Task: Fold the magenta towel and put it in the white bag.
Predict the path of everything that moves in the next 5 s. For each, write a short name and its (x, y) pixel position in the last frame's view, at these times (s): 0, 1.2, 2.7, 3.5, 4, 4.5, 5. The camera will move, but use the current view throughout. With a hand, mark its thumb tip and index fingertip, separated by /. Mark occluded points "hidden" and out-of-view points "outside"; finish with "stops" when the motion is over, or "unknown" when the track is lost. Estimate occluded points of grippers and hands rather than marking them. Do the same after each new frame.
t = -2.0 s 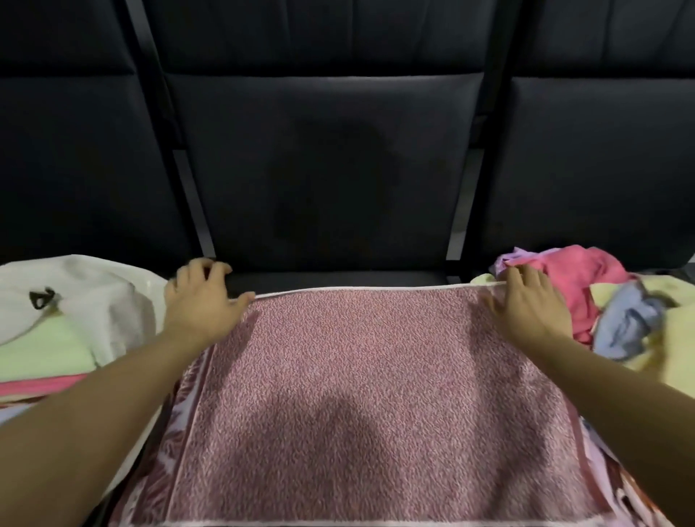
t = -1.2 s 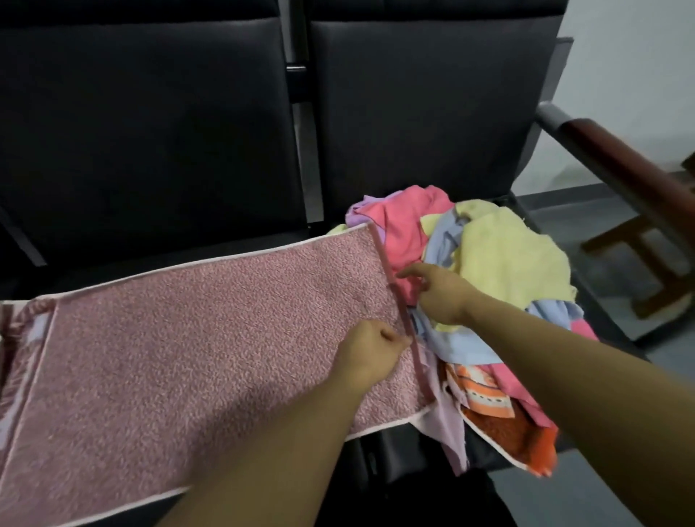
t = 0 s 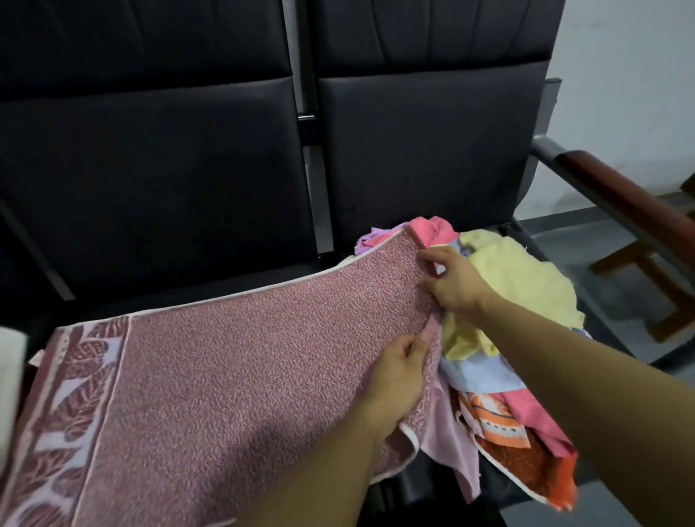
magenta speckled towel: (233, 391) (157, 431) (203, 414) (183, 380) (175, 407) (222, 434) (219, 429)
left hand: (434, 324)/(430, 361) (6, 436)/(13, 465) (102, 407)/(94, 421) (34, 376)/(16, 372) (14, 388)/outside (88, 430)/(76, 404) (194, 472)/(195, 480)
right hand: (422, 280)/(418, 254) (51, 352)/(64, 318) (304, 357)/(308, 378) (308, 314)/(310, 302) (279, 340)/(295, 292) (329, 366)/(340, 341) (251, 423)/(256, 391)

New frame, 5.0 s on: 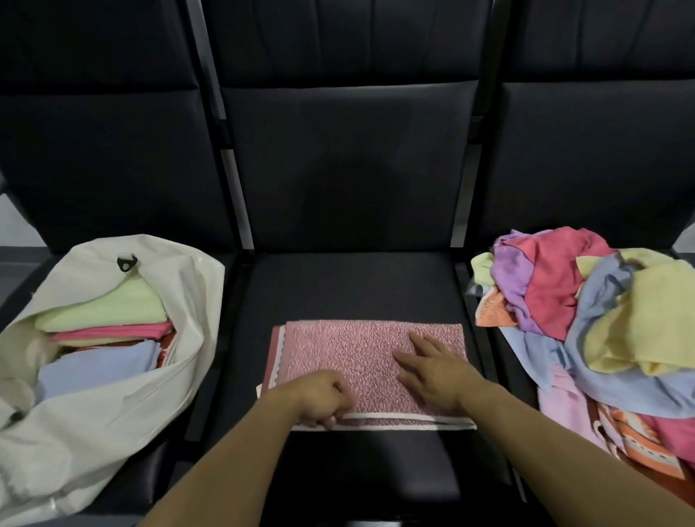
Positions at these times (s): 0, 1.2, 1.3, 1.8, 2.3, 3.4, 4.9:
magenta speckled towel: (367, 372) (365, 343) (367, 328) (367, 352) (373, 367) (184, 341) (10, 407)
left hand: (352, 398)/(352, 404) (340, 303)/(337, 310) (339, 289)/(340, 294) (340, 306)/(331, 302) (368, 373)/(375, 358) (174, 293)/(168, 314) (22, 396)/(25, 396)
right hand: (397, 373)/(395, 350) (400, 318)/(403, 338) (404, 301)/(407, 323) (395, 319)/(409, 308) (393, 375)/(392, 352) (244, 300)/(251, 308) (107, 378)/(121, 386)

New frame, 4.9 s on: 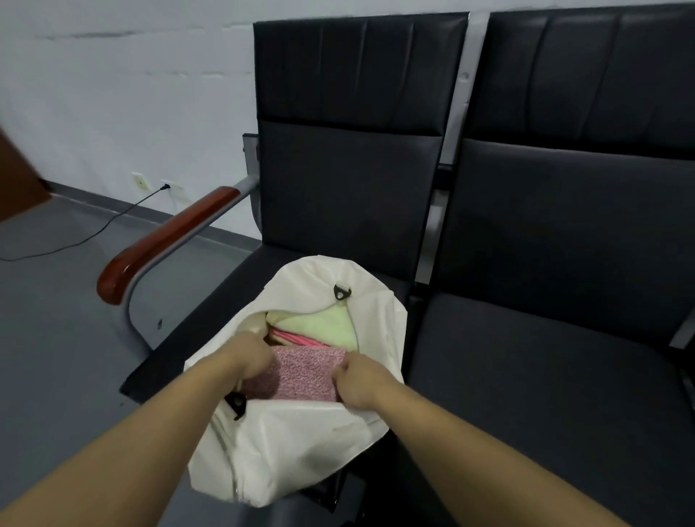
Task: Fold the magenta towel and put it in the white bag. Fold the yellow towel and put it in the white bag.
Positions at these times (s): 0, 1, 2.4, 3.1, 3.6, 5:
magenta speckled towel: (301, 374) (319, 363) hidden hidden (294, 351) (294, 351)
left hand: (269, 360)/(265, 359) (358, 315)/(344, 320) outside outside outside (648, 314)/(557, 293)
right hand: (339, 370)/(340, 381) (422, 306)/(413, 318) outside outside outside outside

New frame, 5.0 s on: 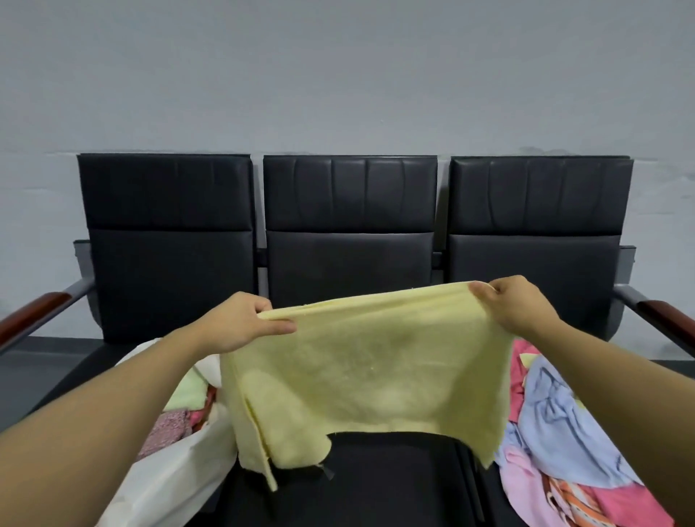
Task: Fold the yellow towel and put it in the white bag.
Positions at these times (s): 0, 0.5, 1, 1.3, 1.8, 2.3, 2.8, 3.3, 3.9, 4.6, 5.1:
yellow towel: (369, 367) (377, 381) (373, 373) (377, 356) (384, 367) (401, 413) (383, 424) (390, 401) (381, 410) stops
left hand: (299, 328)/(259, 327) (263, 340)/(263, 347) (246, 322)/(255, 316) (243, 307)/(249, 299) (240, 308)/(237, 323) (249, 316)/(226, 354) (278, 374)/(276, 379) (307, 356)/(307, 348) (322, 415)/(305, 391) (307, 385)/(294, 365) (462, 408)/(459, 417)
right hand: (475, 282)/(491, 312) (504, 292)/(518, 325) (497, 312)/(491, 316) (520, 303)/(508, 325) (542, 295)/(529, 328) (581, 315)/(571, 348) (495, 355)/(500, 377) (476, 350)/(487, 357) (390, 427)/(394, 404) (396, 439)/(406, 404) (473, 381)/(474, 373)

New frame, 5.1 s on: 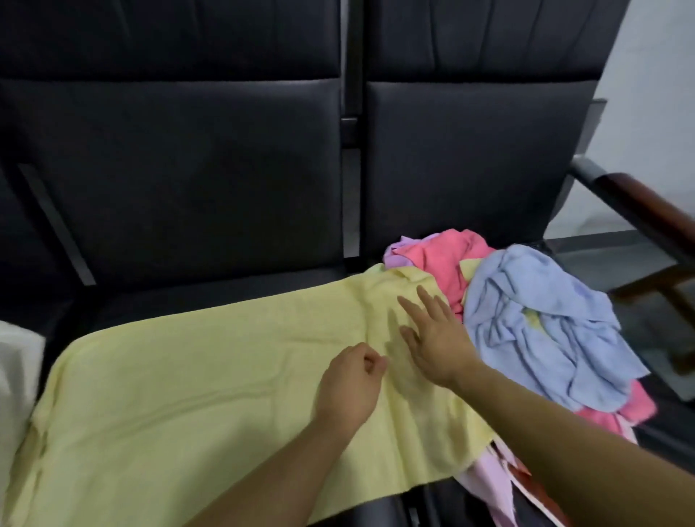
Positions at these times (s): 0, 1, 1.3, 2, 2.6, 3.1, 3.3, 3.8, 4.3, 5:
yellow towel: (250, 397) (304, 375) (290, 375) (375, 399) (224, 466) (187, 465) (201, 450) (203, 441) (219, 434) (187, 403)
left hand: (386, 356)/(382, 366) (443, 351)/(445, 361) (451, 352)/(446, 362) (539, 392)/(536, 405) (353, 386)/(367, 420) (72, 444)/(92, 465) (53, 479)/(37, 520) (91, 425)/(61, 445) (137, 407)/(115, 433) (50, 371)/(18, 356)
right hand: (400, 318)/(401, 299) (428, 287)/(423, 275) (451, 292)/(424, 277) (533, 282)/(538, 253) (373, 289)/(385, 248) (138, 327)/(171, 275) (100, 339)/(139, 303) (318, 362)/(324, 367) (306, 395)/(332, 404) (327, 336)/(331, 326)

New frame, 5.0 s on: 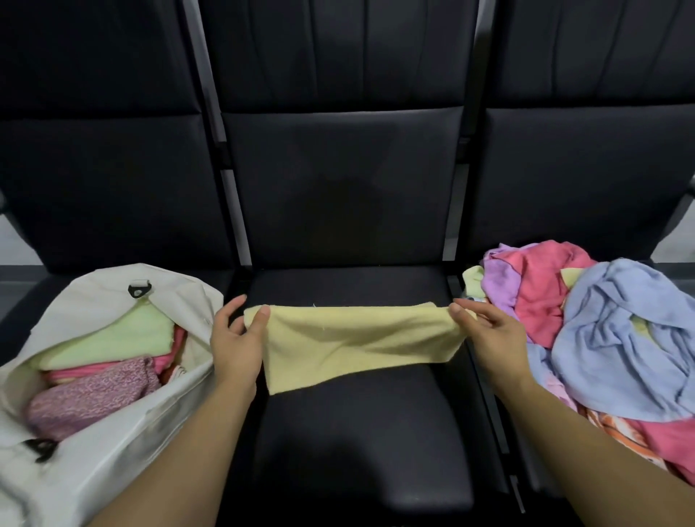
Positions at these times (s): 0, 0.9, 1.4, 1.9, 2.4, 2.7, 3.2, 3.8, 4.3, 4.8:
yellow towel: (356, 340) (365, 372) (358, 378) (370, 373) (375, 385) (377, 381) (374, 323) (374, 387) (369, 375) (182, 354)
left hand: (266, 307)/(245, 295) (279, 342)/(250, 302) (341, 398)/(341, 403) (337, 374)/(339, 347) (352, 364)/(322, 374) (360, 355)/(354, 370) (345, 310)/(342, 299) (347, 354)/(319, 342) (349, 348)/(343, 355) (133, 321)/(141, 333)
right hand: (452, 310)/(454, 304) (444, 347)/(460, 311) (415, 365)/(406, 359) (395, 404)/(394, 403) (407, 372)/(423, 379) (402, 366)/(418, 376) (409, 312)/(411, 304) (403, 357)/(420, 349) (390, 345)/(392, 347) (212, 317)/(220, 304)

